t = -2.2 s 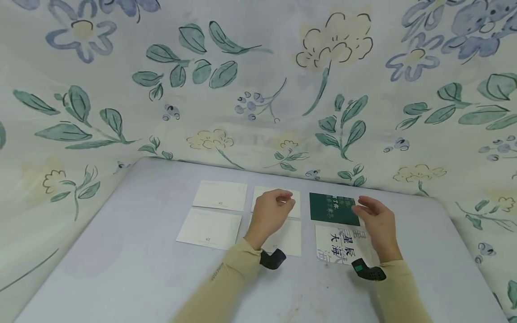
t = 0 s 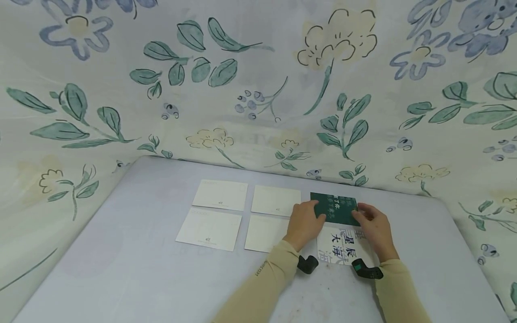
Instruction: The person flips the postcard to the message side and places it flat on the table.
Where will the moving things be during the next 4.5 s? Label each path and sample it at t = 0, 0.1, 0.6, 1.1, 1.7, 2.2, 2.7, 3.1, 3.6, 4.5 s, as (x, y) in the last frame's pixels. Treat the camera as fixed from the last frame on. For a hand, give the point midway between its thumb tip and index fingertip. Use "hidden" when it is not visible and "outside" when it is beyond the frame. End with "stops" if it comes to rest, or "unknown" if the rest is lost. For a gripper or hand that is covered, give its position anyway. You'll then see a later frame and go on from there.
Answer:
dark green postcard: (335, 208) (335, 208) (336, 208) (336, 209) (338, 207) (337, 203) (338, 203) (339, 202) stops
left hand: (307, 207) (308, 207) (309, 207) (307, 206) (306, 203) (301, 200) (299, 199) stops

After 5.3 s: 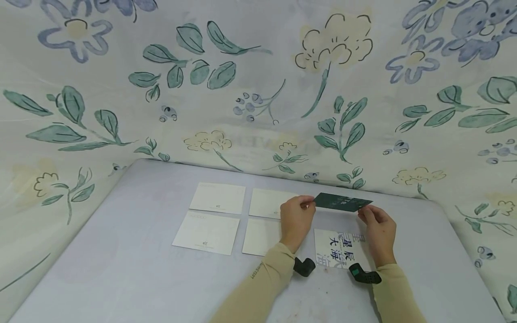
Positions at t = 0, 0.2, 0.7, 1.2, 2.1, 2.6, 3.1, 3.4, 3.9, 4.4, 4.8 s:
left hand: (300, 199) (300, 198) (301, 197) (302, 197) (305, 198) (305, 199) (306, 201) (307, 202) (308, 208) (305, 210) (304, 211)

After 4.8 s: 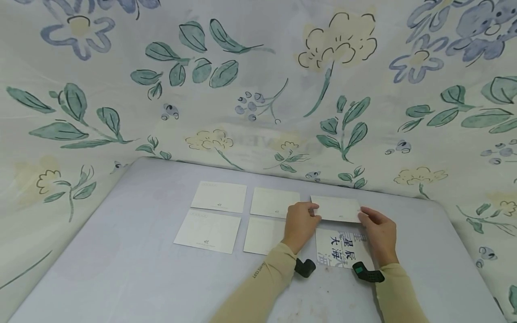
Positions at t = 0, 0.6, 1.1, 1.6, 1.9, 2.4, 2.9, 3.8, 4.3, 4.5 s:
left hand: (305, 210) (304, 211) (305, 212) (306, 211) (307, 212) (309, 213) (310, 213) (313, 219) (312, 228) (311, 232)
right hand: (348, 209) (345, 212) (344, 213) (344, 213) (343, 213) (343, 213) (344, 210) (343, 209) (349, 219) (352, 226)

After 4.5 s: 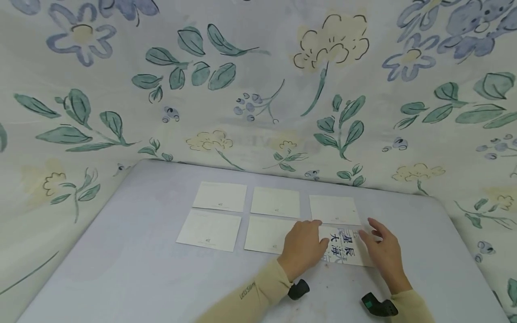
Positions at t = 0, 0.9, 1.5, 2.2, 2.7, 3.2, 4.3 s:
left hand: (310, 229) (312, 247) (314, 246) (312, 238) (307, 233) (304, 229) (302, 223)
right hand: (351, 223) (352, 234) (351, 233) (357, 235) (356, 234) stops

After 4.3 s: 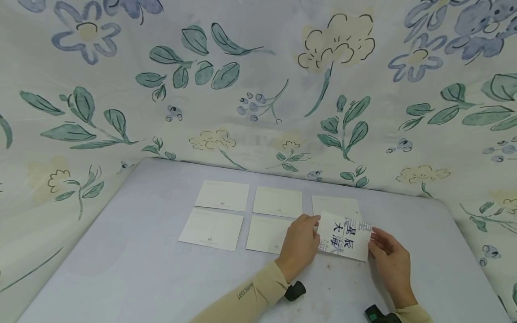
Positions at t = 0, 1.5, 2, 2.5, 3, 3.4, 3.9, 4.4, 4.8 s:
white postcard with blue calligraphy: (345, 237) (349, 233) (351, 232) stops
right hand: (358, 232) (361, 233) (364, 232) stops

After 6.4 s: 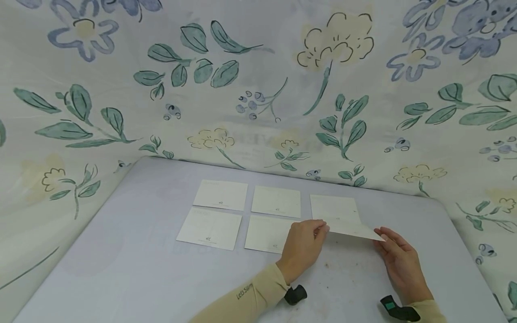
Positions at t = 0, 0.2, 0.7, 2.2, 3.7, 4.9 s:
white postcard with blue calligraphy: (352, 231) (351, 230) (349, 231) (345, 236) (341, 243) (342, 243)
left hand: (314, 224) (314, 225) (311, 228) (309, 238) (303, 253) (303, 248)
right hand: (365, 229) (364, 229) (362, 231) (357, 235) (351, 244) (353, 239)

